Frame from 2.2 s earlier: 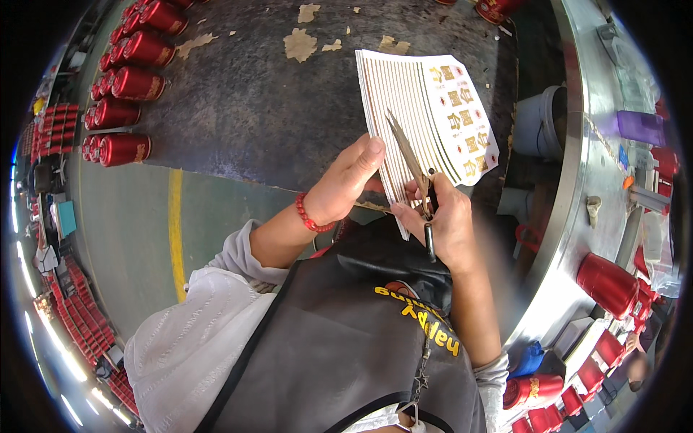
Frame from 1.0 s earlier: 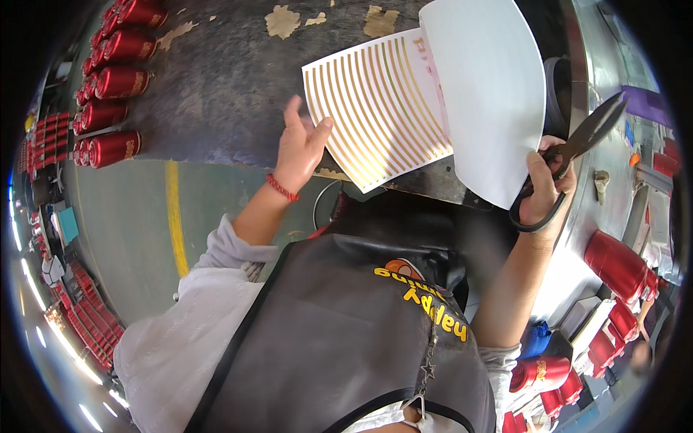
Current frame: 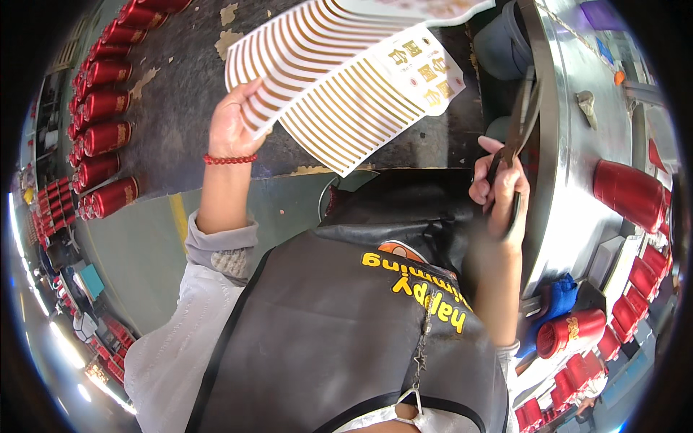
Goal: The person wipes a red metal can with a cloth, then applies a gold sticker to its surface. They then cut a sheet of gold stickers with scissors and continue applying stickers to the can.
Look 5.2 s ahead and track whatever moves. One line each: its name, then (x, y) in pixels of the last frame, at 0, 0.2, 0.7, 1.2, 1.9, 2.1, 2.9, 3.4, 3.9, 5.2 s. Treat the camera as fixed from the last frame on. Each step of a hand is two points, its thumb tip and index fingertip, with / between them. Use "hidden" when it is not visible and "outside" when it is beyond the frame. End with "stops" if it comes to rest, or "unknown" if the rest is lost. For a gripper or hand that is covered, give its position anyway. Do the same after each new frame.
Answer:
black-handled scissors: (513, 152) (479, 177) (462, 199) (466, 209) (466, 197) (465, 199) (467, 203) (464, 214) (462, 211) (456, 201)
gold-striped sticker sheet: (303, 49) (290, 51) (317, 51) (316, 53) (337, 71) (336, 74) (333, 75) (348, 88) (349, 96) (349, 107)
left hand: (252, 81)/(271, 72) (234, 79)/(255, 61) (238, 72)/(265, 56) (243, 82)/(265, 59) (270, 105)/(285, 76) (274, 107)/(290, 78) (268, 115)/(286, 81) (280, 119)/(298, 86) (284, 130)/(302, 99) (288, 137)/(305, 108)
right hand: (505, 165)/(480, 144) (487, 196)/(462, 182) (481, 240)/(443, 196) (481, 247)/(445, 209) (463, 213)/(446, 216) (452, 212)/(447, 223) (472, 228)/(453, 232) (480, 237)/(450, 240) (475, 235)/(446, 243) (465, 217)/(442, 242)

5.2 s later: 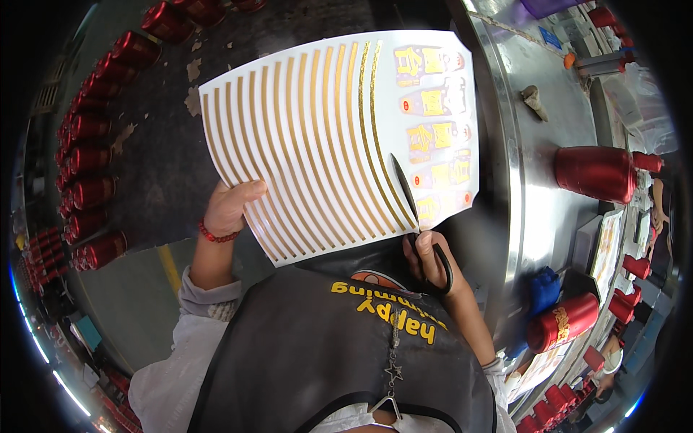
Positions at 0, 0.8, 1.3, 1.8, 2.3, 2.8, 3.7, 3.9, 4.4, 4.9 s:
black-handled scissors: (416, 222) (422, 220) (419, 209) (406, 200) (385, 180) (379, 166) (367, 138) (366, 140) (362, 127) (360, 115)
gold-striped sticker sheet: (305, 152) (320, 158) (322, 161) (312, 164) (296, 169) (296, 165) (297, 162) (297, 163) (301, 164) (304, 163)
left hand: (255, 186)/(267, 158) (267, 186)/(282, 161) (273, 196)/(287, 170) (271, 199)/(283, 178) (264, 204)/(275, 184) (264, 203)/(276, 184) (272, 206)/(285, 186) (272, 208)/(285, 189) (276, 208)/(289, 190) (278, 208)/(293, 189)
right hand: (424, 235)/(410, 262) (442, 229)/(399, 242) (430, 218)/(406, 234) (415, 201)/(392, 221) (396, 179)/(368, 200) (390, 164)/(360, 172) (374, 137)/(351, 159) (377, 135)/(350, 153) (372, 121)/(349, 144) (368, 111)/(345, 133)

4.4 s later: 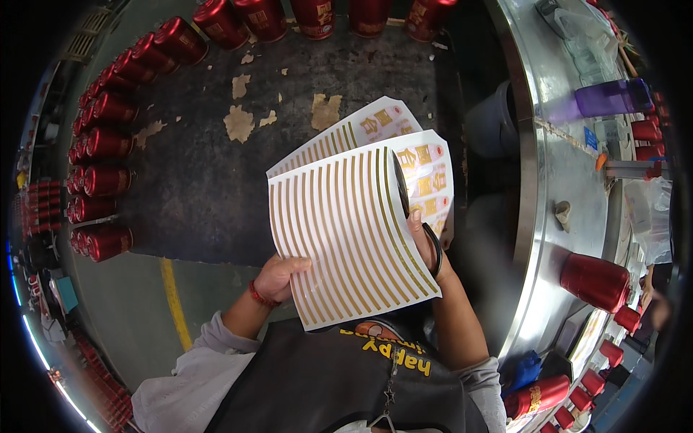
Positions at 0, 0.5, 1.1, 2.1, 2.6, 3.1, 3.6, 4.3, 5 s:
black-handled scissors: (406, 206) (407, 194) (406, 185) (397, 175) (427, 211) (433, 210) (434, 212) (431, 210) (418, 270)
gold-striped sticker sheet: (344, 236) (348, 237) (347, 238) (337, 244) (219, 207) (221, 207) (199, 225) stops
gold-striped sticker sheet: (330, 144) (330, 144) (330, 144) (330, 144) (330, 144) (330, 144) (329, 201) (248, 179) (294, 169)
gold character sticker strip: hidden hidden hidden (403, 203) (392, 225) (394, 234) (411, 241) (459, 274) (459, 274)
left hand: (305, 263)/(320, 245) (307, 264)/(323, 245) (308, 267)/(325, 250) (298, 263)/(312, 245) (194, 225)/(197, 213) (201, 219)/(183, 206) (285, 206)/(292, 200) (200, 181)/(200, 161) (227, 184)/(233, 153)
right hand: (420, 208)/(386, 215) (419, 198)/(386, 203) (416, 185)/(388, 198) (407, 173)/(384, 185) (411, 223)/(417, 230) (417, 224)/(425, 233) (419, 218)/(425, 230) (416, 213)/(421, 228) (425, 287)/(402, 268)

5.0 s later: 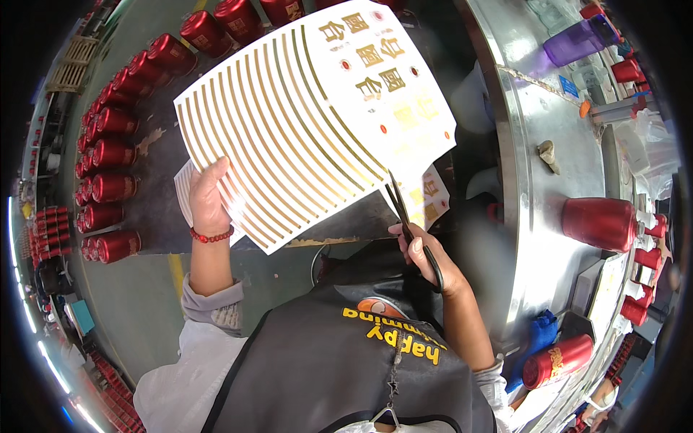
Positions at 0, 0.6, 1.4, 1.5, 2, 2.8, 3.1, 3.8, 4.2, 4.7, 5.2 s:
black-handled scissors: (407, 227) (415, 227) (415, 237) (411, 242) (413, 244) (407, 247) (408, 252) (411, 246) (411, 243) (412, 233) (412, 223)
gold-striped sticker sheet: (276, 141) (287, 148) (290, 148) (295, 156) (303, 162) (310, 179) (304, 172) (321, 193) (317, 190) (326, 198) (327, 198)
left hand: (219, 161)/(224, 136) (232, 172)/(238, 145) (237, 171)/(244, 143) (240, 173)/(248, 146) (251, 176)/(260, 153) (258, 184)/(269, 164) (255, 178)/(266, 161) (271, 193)/(282, 177) (267, 193)/(280, 176) (280, 201)/(291, 187) (281, 203)/(292, 186)
right hand: (413, 240)/(394, 231) (420, 243)/(407, 249) (429, 255)/(409, 267) (421, 259)/(409, 278) (422, 260)/(407, 271) (412, 262)/(405, 280) (426, 264)/(397, 278) (414, 252)/(403, 277) (425, 243)/(404, 271) (416, 241)/(408, 273) (417, 228)/(397, 255)

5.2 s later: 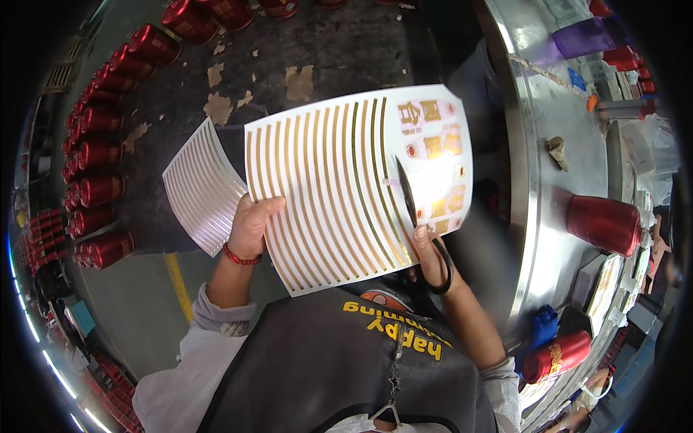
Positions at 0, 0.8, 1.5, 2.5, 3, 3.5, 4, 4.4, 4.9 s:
black-handled scissors: (415, 219) (424, 195) (442, 171) (443, 165) (450, 135) (455, 112) (429, 103) (405, 100) (367, 98)
gold-striped sticker sheet: (325, 195) (337, 195) (342, 189) (352, 199) (352, 194) (354, 191) (349, 190) (346, 184) (334, 186)
left hand: (275, 201)/(286, 181) (281, 204)/(293, 188) (281, 204)/(294, 184) (293, 210)/(306, 194) stops
right hand: (421, 225)/(398, 250) (424, 199)/(391, 211) (431, 177)/(383, 189) (430, 171)/(383, 183) (425, 157)/(383, 156) (428, 140)/(380, 152) (416, 125)/(376, 138) (405, 118)/(370, 134) (393, 113)/(362, 135)

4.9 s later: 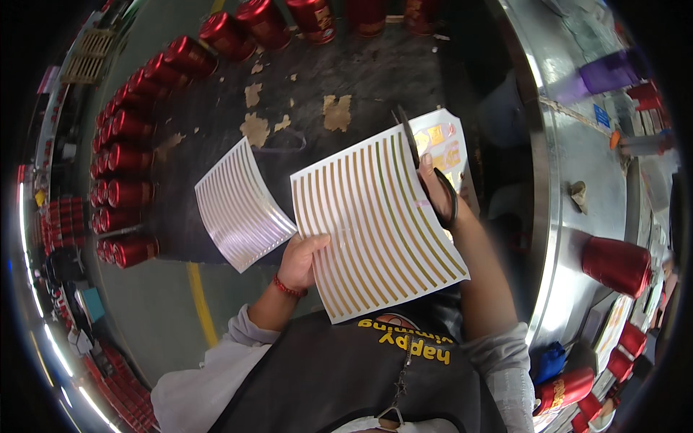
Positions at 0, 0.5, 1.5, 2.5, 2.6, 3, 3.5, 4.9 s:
black-handled scissors: (416, 157) (341, 173) hidden (426, 297) stops
gold-striped sticker sheet: (241, 205) (241, 205) (241, 205) (241, 205) (241, 205) (241, 205) (241, 205) (218, 193)
gold-striped sticker sheet: (371, 224) (353, 225) (280, 191) (271, 212) stops
gold character sticker strip: (444, 146) (425, 145) (425, 180) (441, 194) (457, 181) (466, 174) (505, 133) (547, 80)
left hand: (324, 237)/(337, 221) (311, 236)/(322, 225) (241, 207)/(245, 195) (403, 183)/(395, 161) (425, 176)/(422, 150) (428, 186)/(422, 162) (457, 159)/(467, 126) (227, 213)/(227, 211)
right hand: (429, 153)/(397, 169) (416, 145)/(401, 174) (443, 209)/(465, 183) (458, 213)/(458, 199) (471, 205)/(472, 192) (446, 207)/(455, 189) (496, 179)/(504, 160) (405, 239)/(411, 213)

